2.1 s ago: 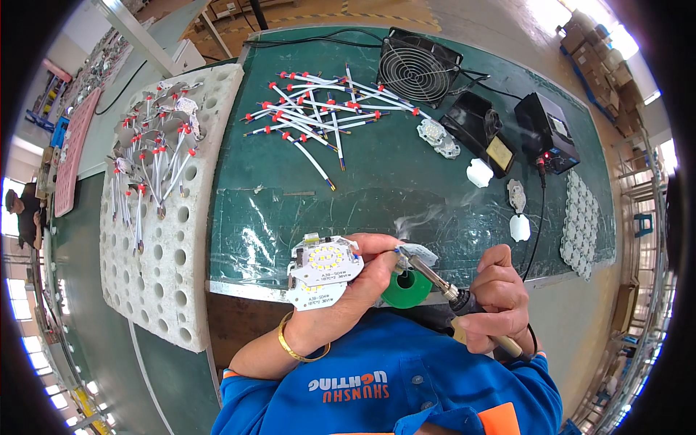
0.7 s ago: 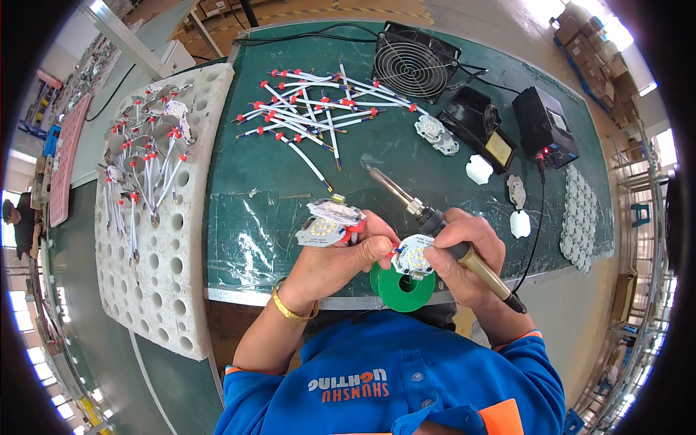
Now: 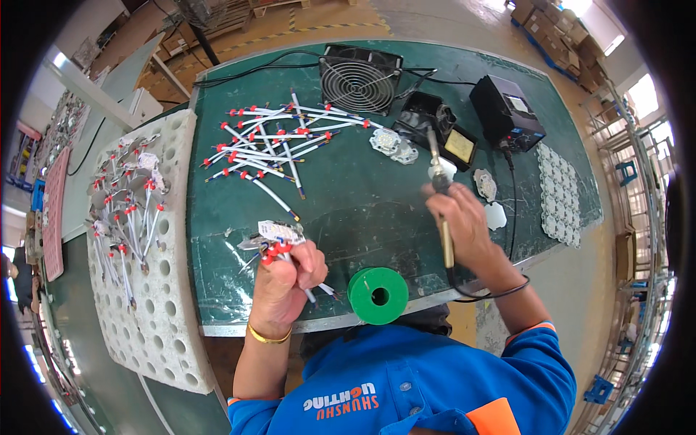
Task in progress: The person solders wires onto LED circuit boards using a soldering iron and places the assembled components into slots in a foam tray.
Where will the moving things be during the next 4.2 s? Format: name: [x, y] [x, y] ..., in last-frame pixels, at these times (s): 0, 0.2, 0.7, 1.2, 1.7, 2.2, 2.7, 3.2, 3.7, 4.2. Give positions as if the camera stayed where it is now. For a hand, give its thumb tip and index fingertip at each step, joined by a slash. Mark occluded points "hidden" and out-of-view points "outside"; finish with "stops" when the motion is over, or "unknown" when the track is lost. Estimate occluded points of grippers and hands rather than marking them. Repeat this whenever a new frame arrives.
soldering iron: [440, 185] [443, 173] [449, 180] [449, 182] [457, 183] [457, 182] [468, 185] [434, 173] [444, 196] [414, 180]
bunch of wired LED boards: [277, 241] [280, 244] [139, 297] [66, 287] [77, 255] [80, 255] [93, 247] stops
white LED board: [445, 170] [445, 170] [445, 170] [445, 170] [445, 170] [445, 170] [445, 170] [421, 177] [431, 203] [384, 206]
white cable with red grommet: [273, 195] [273, 195] [273, 195] [273, 195] [273, 195] [273, 195] [273, 195] [273, 195] [278, 215] [273, 223]
left hand: [277, 266]/[307, 268] [302, 258]/[325, 256] [182, 271]/[190, 262] [94, 265]/[97, 260] [98, 248]/[99, 245] [95, 255]/[97, 254] [96, 256]/[99, 255] [164, 222]/[164, 198] [275, 217]/[274, 208] [273, 191]/[255, 190]
right hand: [436, 212]/[432, 200] [442, 202]/[436, 187] [449, 200]/[441, 189] [450, 195]/[446, 190] [456, 197]/[451, 191] [454, 195]/[451, 192] [458, 204]/[459, 197] [425, 203]/[431, 184] [439, 219]/[438, 210] [387, 212]/[407, 201]

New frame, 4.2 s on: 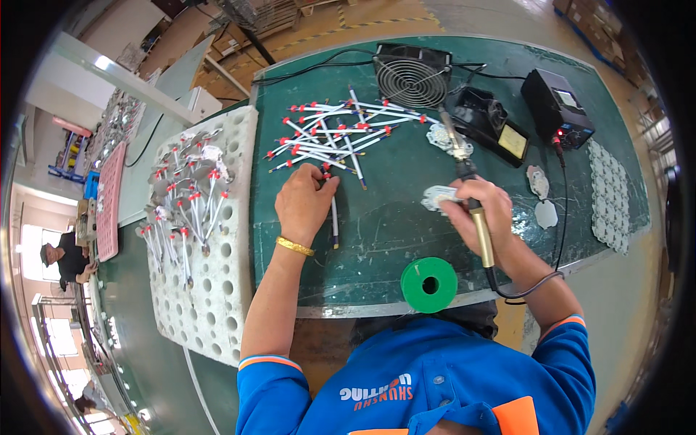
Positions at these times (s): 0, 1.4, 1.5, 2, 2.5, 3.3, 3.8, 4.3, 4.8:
soldering iron: [467, 173] [468, 174] [468, 174] [451, 192] [459, 172] [445, 178] [445, 177] [473, 175] [496, 303]
white LED board: [439, 198] [442, 200] [442, 200] [436, 212] [440, 204] [431, 219] [430, 219] [418, 218] [403, 241]
white cable with red grommet: [334, 212] [421, 218] [421, 218] [422, 224] [421, 217] hidden hidden hidden [401, 259]
left hand: [334, 182]/[317, 181] [417, 211]/[429, 215] [417, 211]/[429, 216] [421, 219]/[429, 224] [417, 218]/[418, 211] [422, 235]/[420, 232] [423, 235]/[420, 233] [411, 235]/[404, 243] [401, 261]/[396, 268]
right hand: [441, 204]/[460, 193] [450, 205]/[463, 197] [451, 205]/[463, 198] [449, 227]/[449, 212] [453, 207]/[459, 191] [446, 219]/[448, 198] [441, 223]/[446, 200] [454, 225]/[465, 200] [500, 343]/[495, 322]

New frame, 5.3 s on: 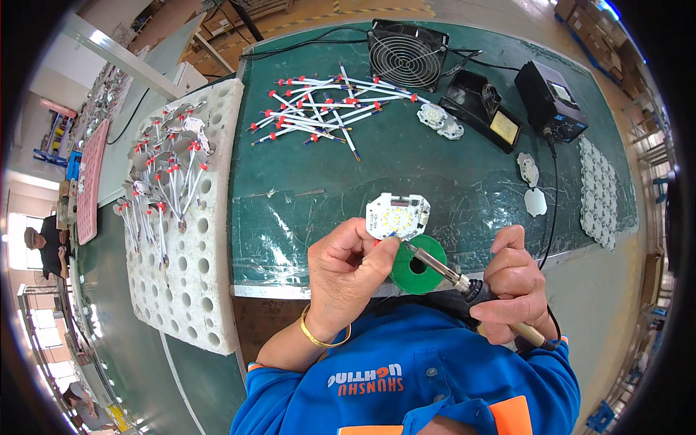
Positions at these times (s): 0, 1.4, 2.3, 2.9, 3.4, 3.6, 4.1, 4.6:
soldering iron: [476, 291] [464, 270] [424, 173] [446, 180] [448, 190] [450, 193] [467, 207] [482, 287]
white LED board: [397, 216] [391, 197] [409, 197] [420, 202] [423, 210] [425, 213] [414, 222] [418, 242]
white cable with red grommet: [386, 238] [386, 218] [368, 211] [394, 210] [404, 212] [406, 212] [393, 218] [376, 254]
left hand: [393, 241]/[387, 248] [386, 222]/[382, 234] [397, 210]/[394, 186] [401, 214]/[408, 196] [406, 220]/[411, 206] [407, 219]/[411, 210] [391, 223]/[400, 212] [394, 246]/[404, 230]
right hand: [474, 301]/[472, 316] [468, 282]/[464, 290] [422, 206]/[427, 195] [424, 210]/[437, 204] [422, 218]/[443, 214] [421, 223]/[445, 218] [447, 251]/[462, 228] [490, 299]/[481, 309]

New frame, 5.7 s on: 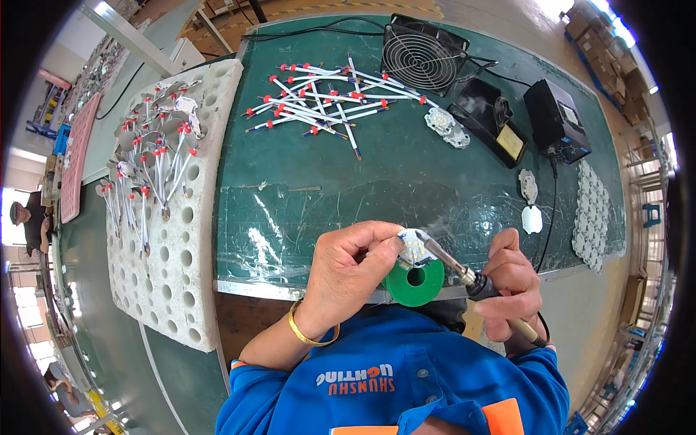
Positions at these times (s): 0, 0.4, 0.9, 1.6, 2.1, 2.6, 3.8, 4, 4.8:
soldering iron: [481, 287] [443, 211] [445, 207] [525, 212] [535, 216] [541, 215] [487, 150] [489, 146] [490, 160]
white LED board: [416, 246] [416, 238] [422, 246] [330, 175] [319, 180] [312, 183] [370, 183] [353, 181] [357, 181]
white LED board: [532, 220] [532, 220] [532, 220] [533, 209] [525, 222] [510, 232] [443, 193] [444, 190] [449, 191]
white cable with red grommet: [396, 238] [398, 228] [396, 239] [342, 234] [333, 218] [327, 207] [384, 221] [380, 222] [378, 226]
white cable with red grommet: hidden hidden hidden hidden hidden hidden [383, 234] [386, 223] [411, 205]
left hand: [391, 242]/[400, 233] [397, 232]/[409, 227] [397, 228]/[403, 228] [292, 187]/[336, 218] [322, 120]/[326, 117] [325, 186]/[324, 175] [398, 188]/[406, 185] [399, 191]/[407, 186] [405, 198]/[416, 206]
right hand: [481, 300]/[470, 309] [428, 247]/[439, 232] [438, 242]/[451, 230] [504, 227]/[516, 216] [521, 228]/[528, 218] [525, 228]/[529, 225] [456, 191]/[476, 174] [456, 189]/[476, 170] [453, 189]/[475, 182]

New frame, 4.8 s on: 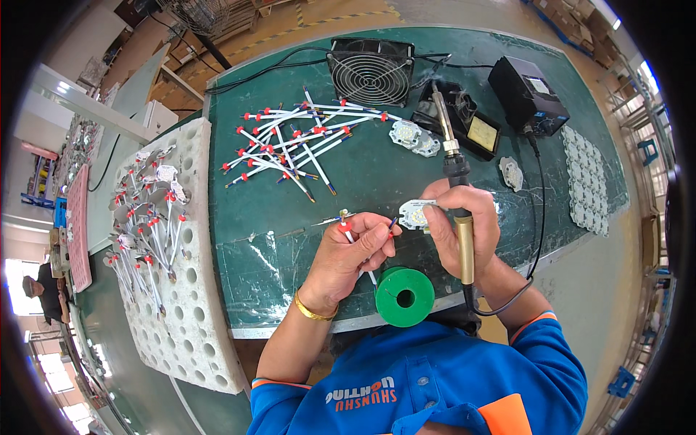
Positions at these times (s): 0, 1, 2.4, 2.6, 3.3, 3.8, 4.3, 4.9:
soldering iron: [457, 169] [466, 171] [491, 265] [469, 325] [450, 325] [448, 325] [450, 323] [451, 317]
white LED board: [333, 219] [318, 223] [301, 282] [303, 295] [305, 302] [304, 303] [305, 301] [304, 288]
white LED board: [416, 214] [425, 221] [375, 256] [376, 262] [378, 267] [377, 267] [380, 266] [370, 253]
white cable with red grommet: [361, 257] [348, 251] [322, 291] [326, 302] [328, 309] [328, 309] [329, 308] [329, 296]
white cable with red grommet: [389, 229] [383, 228] [362, 271] [363, 277] [361, 286] [359, 287] [361, 286] [361, 271]
left hand: [381, 225]/[395, 229] [373, 222]/[382, 220] [365, 276]/[361, 273] [367, 283]/[364, 276] [368, 289]/[361, 277] [368, 289]/[361, 276] [371, 289]/[364, 277] [361, 274]/[357, 287]
right hand: [426, 207]/[443, 198] [433, 216]/[442, 210] [475, 337]/[475, 290] [469, 362]/[465, 343] [456, 350]/[449, 345] [457, 358]/[449, 344] [456, 350]/[449, 344] [452, 320]/[449, 334]

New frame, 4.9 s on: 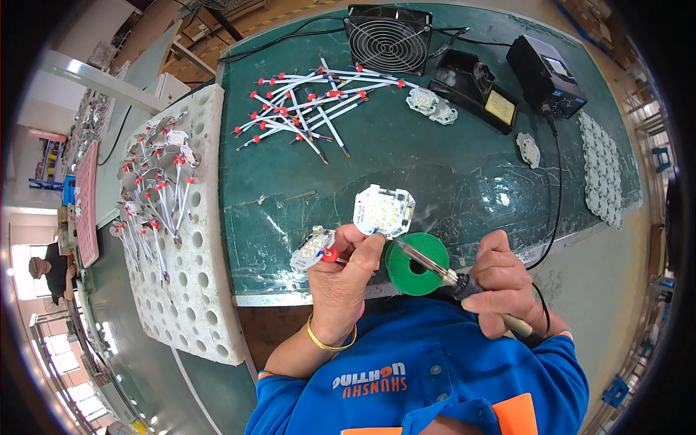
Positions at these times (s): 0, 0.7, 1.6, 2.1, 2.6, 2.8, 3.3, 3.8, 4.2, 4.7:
soldering iron: [465, 287] [412, 153] [422, 180] [434, 193] [460, 211] [447, 210] [445, 213] [487, 266] [475, 297] [471, 291]
white LED board: [312, 249] [342, 223] [320, 225] [331, 221] [319, 248] [322, 245] [331, 237] [330, 274] [333, 273] [332, 267]
white LED board: [384, 211] [414, 211] [403, 210] [410, 217] [406, 233] [412, 240] [413, 241] [400, 242] [414, 246] [417, 248]
white cable with red grommet: [338, 259] [362, 242] [346, 239] [354, 238] [345, 254] [347, 253] [351, 252] [358, 276] stops
white cable with red grommet: [373, 233] [401, 229] [384, 213] [388, 222] [378, 234] [382, 234] [393, 235] [370, 259] stops
left hand: [373, 237]/[369, 250] [404, 232]/[403, 232] [388, 221]/[379, 194] [390, 225]/[398, 212] [386, 239]/[387, 221] unknown
right hand: [466, 292]/[464, 304] [411, 198]/[416, 179] [417, 216]/[417, 208] [412, 225]/[432, 220] [425, 254]/[451, 237] [422, 248]/[441, 234] [421, 244]/[438, 240] [471, 311]/[477, 287] [475, 309]/[470, 318] [472, 300]/[465, 312]

